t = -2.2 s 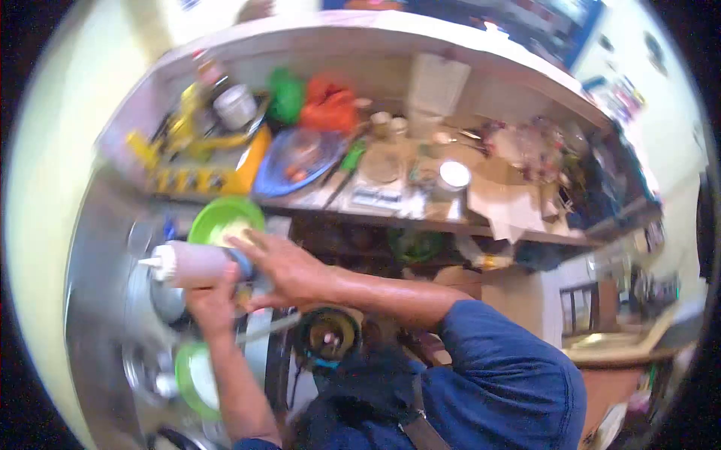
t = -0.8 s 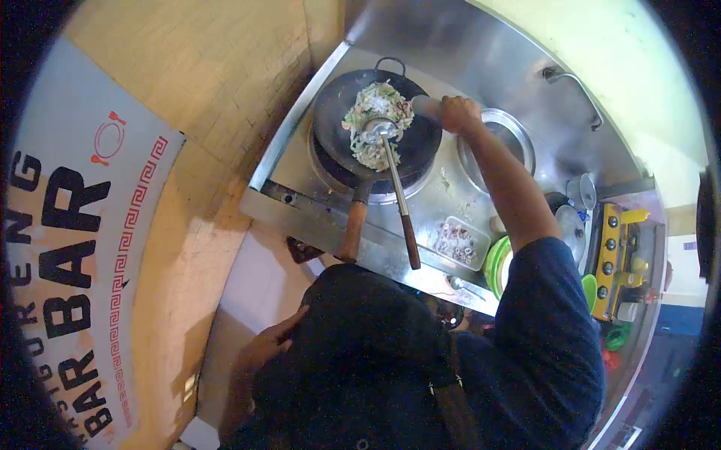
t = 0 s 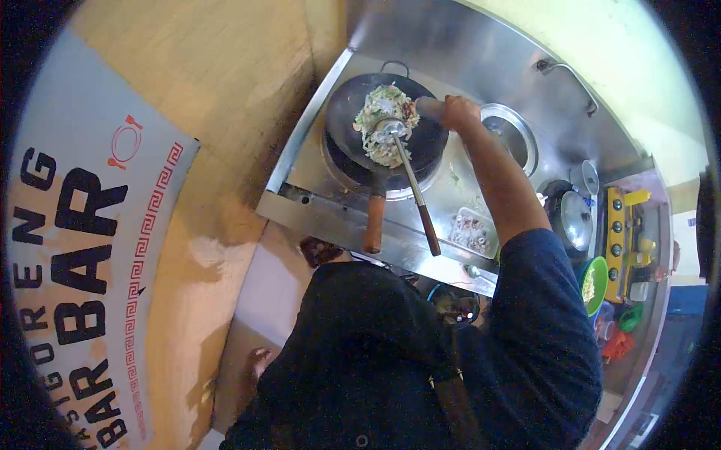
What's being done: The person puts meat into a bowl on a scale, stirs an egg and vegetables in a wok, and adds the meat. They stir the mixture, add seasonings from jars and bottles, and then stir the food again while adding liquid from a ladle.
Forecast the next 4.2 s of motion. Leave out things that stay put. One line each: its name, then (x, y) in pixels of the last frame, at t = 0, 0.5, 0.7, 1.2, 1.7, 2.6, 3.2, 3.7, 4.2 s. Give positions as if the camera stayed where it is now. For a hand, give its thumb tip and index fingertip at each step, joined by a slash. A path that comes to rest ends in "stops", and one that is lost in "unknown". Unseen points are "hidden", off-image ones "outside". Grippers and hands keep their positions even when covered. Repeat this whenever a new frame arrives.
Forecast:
translucent white squeeze bottle: (433, 109) (434, 109) (433, 113) (450, 116) (631, 299) (636, 290) stops
yellow squeeze bottle of dark sauce: (640, 259) (640, 259) (640, 259) (640, 259) (640, 259) (647, 265) (464, 163) (448, 141) (447, 142)
left hand: (267, 346)/(263, 346) (264, 334)/(260, 328) (260, 330)/(258, 329) (268, 331)/(269, 331) (542, 306)/(538, 296) (638, 279)/(641, 258) (309, 341)/(300, 340) (272, 322)/(274, 324) (271, 324)/(274, 326)
right hand: (450, 111)/(449, 101) (452, 116)/(454, 107) (451, 119)/(453, 108) (446, 135)/(459, 136) (622, 298)/(630, 291) (630, 285)/(641, 286) (461, 170)/(468, 167) (449, 155)/(457, 152) (446, 147)/(457, 148)

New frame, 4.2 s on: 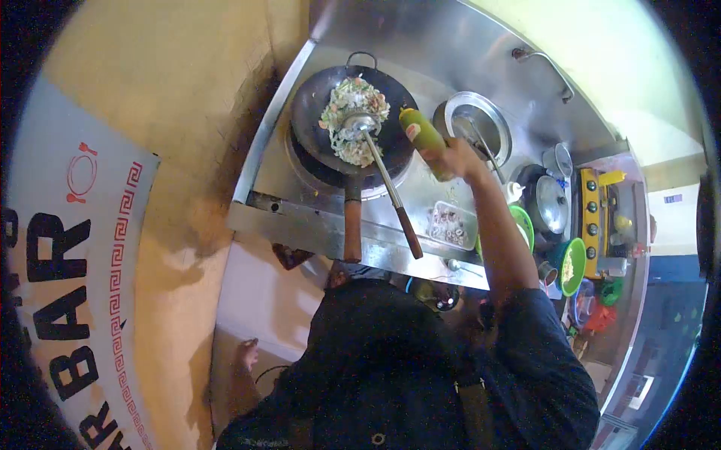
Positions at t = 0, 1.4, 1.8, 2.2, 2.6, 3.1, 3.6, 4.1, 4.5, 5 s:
yellow squeeze bottle of dark sauce: (427, 144) (623, 242) (616, 244) stops
black wok with wooden handle: (354, 119) (354, 119) (354, 119) (354, 118) (353, 117) (360, 133) (357, 120) (358, 121) (357, 123) (358, 128)
metal ladle with wooden grip: (386, 180) (386, 180) (386, 180) (386, 180) (407, 153) (406, 184) (389, 173) (385, 189) (410, 197) (406, 172)
left hand: (256, 337)/(259, 338) (299, 271)/(298, 274) (279, 291)/(270, 298) (358, 225)/(349, 230) (363, 225)/(361, 221) (390, 245)/(389, 251) (371, 225)/(367, 225) (369, 234)/(367, 237) (375, 225)/(373, 230) (383, 238)/(381, 241)
right hand: (424, 147)/(434, 146) (608, 235)/(610, 242) (602, 236)/(602, 243) (508, 222)/(506, 200) (422, 197)/(421, 173) (450, 234)/(443, 214) (415, 209)/(413, 194) (413, 218)/(408, 199) (444, 237)/(438, 217) (425, 213)/(421, 192)

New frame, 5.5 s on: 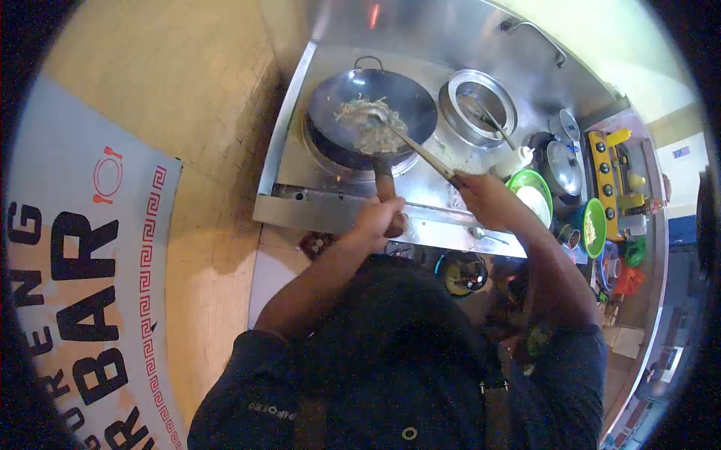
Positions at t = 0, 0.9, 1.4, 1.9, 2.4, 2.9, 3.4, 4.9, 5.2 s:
black wok with wooden handle: (372, 115) (369, 109) (368, 109) (368, 104) (370, 102) (365, 99) stops
metal ladle with wooden grip: (426, 155) (386, 143) (425, 161) (412, 125) (427, 127) (545, 147) (615, 233) (595, 205) (597, 204)
metal pot lid with black knob: (564, 168) (564, 168) (564, 168) (564, 168) (564, 168) (564, 168) (568, 172) (563, 144) (562, 144)
left hand: (406, 201)/(403, 206) (394, 195)/(392, 199) (392, 196)/(390, 201) (384, 196)/(382, 197) (401, 170)/(392, 168) (535, 141)/(533, 147) (575, 168)/(575, 164) (565, 136)/(564, 131) (563, 137)/(563, 131)
right hand: (464, 188)/(457, 179) (419, 169)/(413, 156) (460, 197)/(455, 180) (435, 155)/(432, 142) (452, 168)/(446, 146) (568, 198)/(554, 182) (610, 266)/(607, 261) (597, 225)/(594, 222) (598, 223)/(596, 216)

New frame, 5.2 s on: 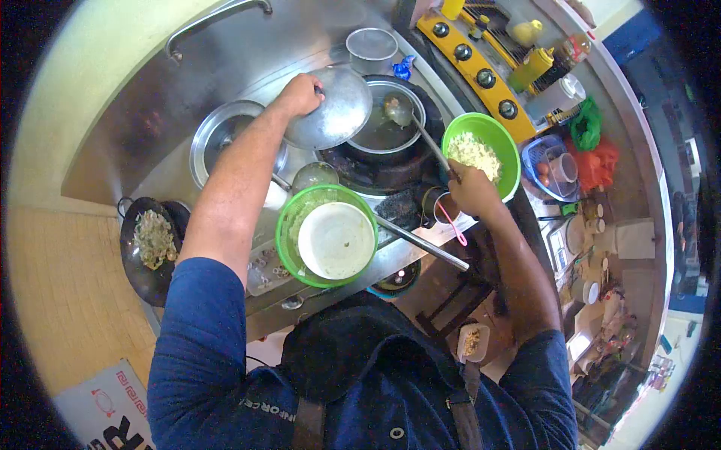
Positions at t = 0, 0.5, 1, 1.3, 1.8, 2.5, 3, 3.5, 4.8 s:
metal ladle with wooden grip: (434, 148) (418, 147) (419, 148) (427, 145) (453, 141) (377, 168) (181, 291) stops
metal pot lid with black knob: (327, 107) (324, 107) (321, 108) (318, 108) (331, 117) (381, 113) stops
left hand: (321, 96)/(319, 88) (318, 95)/(316, 86) (315, 95)/(312, 87) (313, 95)/(311, 87) (329, 102)/(327, 96) (374, 203)/(371, 195) outside outside outside
right hand: (454, 179)/(450, 163) (441, 176)/(437, 162) (443, 174)/(439, 161) (452, 177)/(446, 163) (497, 169)/(482, 157) (476, 261)/(467, 213) (187, 324)/(189, 307) (182, 324)/(183, 317) outside

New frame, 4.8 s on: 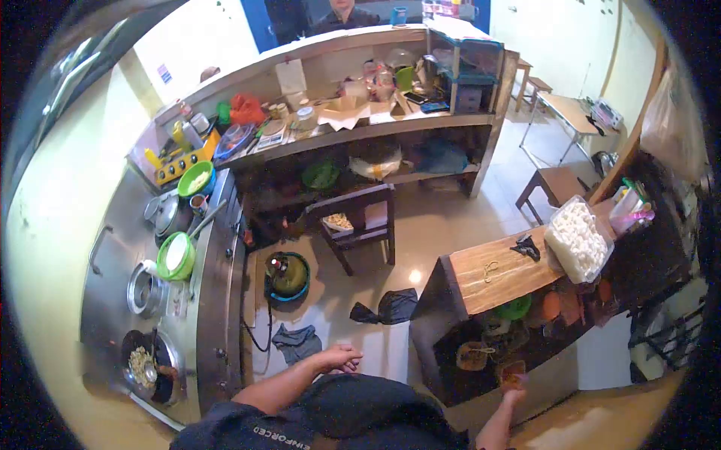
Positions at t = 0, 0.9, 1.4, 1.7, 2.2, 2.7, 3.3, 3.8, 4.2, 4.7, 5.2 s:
plastic tub of orange paste: (513, 375) (315, 306) (243, 278) (214, 264) (216, 207) (191, 248) (155, 323) (141, 376) (170, 400) (262, 426) (434, 407)
small purple spoon: hidden (321, 294) (244, 264) (217, 250) (216, 194) (190, 235) (162, 315) (121, 343) (121, 358) (240, 416) (419, 418)
left hand: (362, 351)/(358, 356) (172, 327)/(164, 337) (148, 320)/(156, 318) (211, 277)/(211, 266) (217, 212)/(209, 211) (194, 251)/(182, 260) (162, 323)/(151, 336) (141, 366)/(146, 379) (165, 389)/(176, 408) (255, 410)/(271, 424) (406, 394)/(421, 390)
right hand: (517, 381)/(516, 380) (323, 299)/(331, 299) (249, 267)/(256, 264) (223, 253)/(229, 250) (216, 193)/(216, 187) (193, 227)/(191, 226) (158, 304)/(160, 303) (119, 337)/(119, 336) (119, 353)/(119, 353) (245, 415)/(241, 422) (419, 417)/(419, 417)

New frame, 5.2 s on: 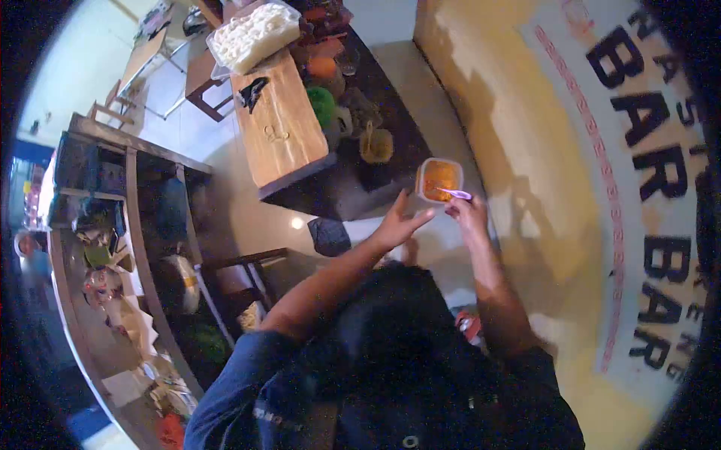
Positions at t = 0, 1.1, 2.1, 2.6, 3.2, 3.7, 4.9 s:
small spice jar: hidden hidden hidden (141, 373) (141, 373) (137, 372) outside
left hand: (429, 216)/(420, 199) (390, 400)/(404, 393) outside outside/(304, 448) (229, 439)/(230, 432) (211, 426)/(212, 419) outside
right hand: (454, 194)/(453, 194) (266, 373)/(254, 367) outside (155, 401)/(154, 396) (157, 398)/(150, 394) (143, 374)/(135, 369) (172, 422)/(170, 422)

